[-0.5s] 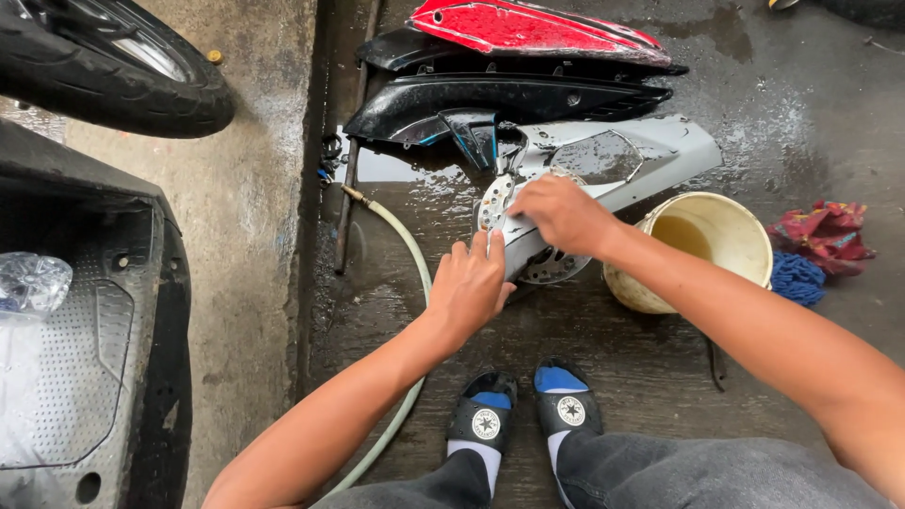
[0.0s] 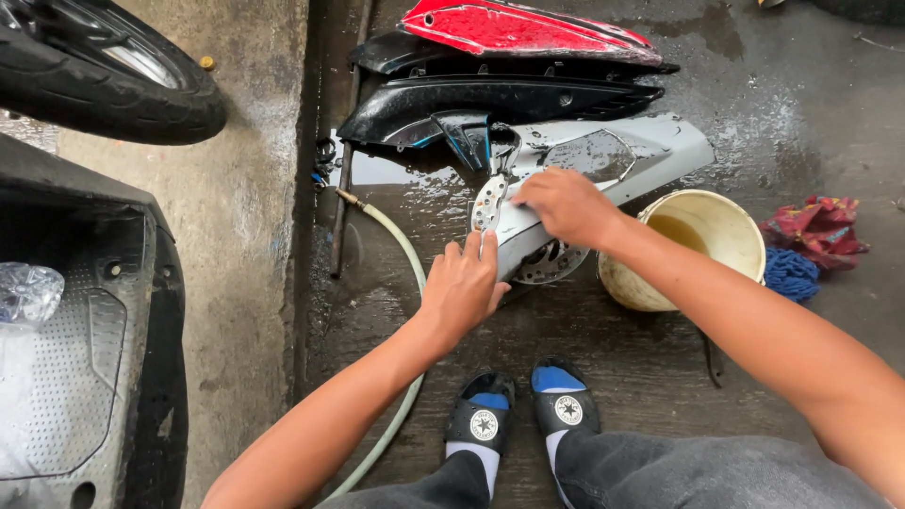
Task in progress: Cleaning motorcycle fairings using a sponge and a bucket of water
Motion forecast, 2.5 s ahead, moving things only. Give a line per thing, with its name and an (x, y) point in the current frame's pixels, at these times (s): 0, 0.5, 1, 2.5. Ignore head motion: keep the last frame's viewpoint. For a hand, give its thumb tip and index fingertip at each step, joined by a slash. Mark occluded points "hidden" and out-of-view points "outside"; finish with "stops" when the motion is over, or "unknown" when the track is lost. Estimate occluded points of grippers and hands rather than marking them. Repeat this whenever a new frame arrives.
left hand: (499, 288)/(485, 232) (501, 287)/(486, 232) (506, 281)/(508, 239) (502, 281)/(506, 238)
right hand: (527, 196)/(516, 205) (545, 189)/(529, 196) (553, 191)/(535, 197) (540, 224)/(520, 229)

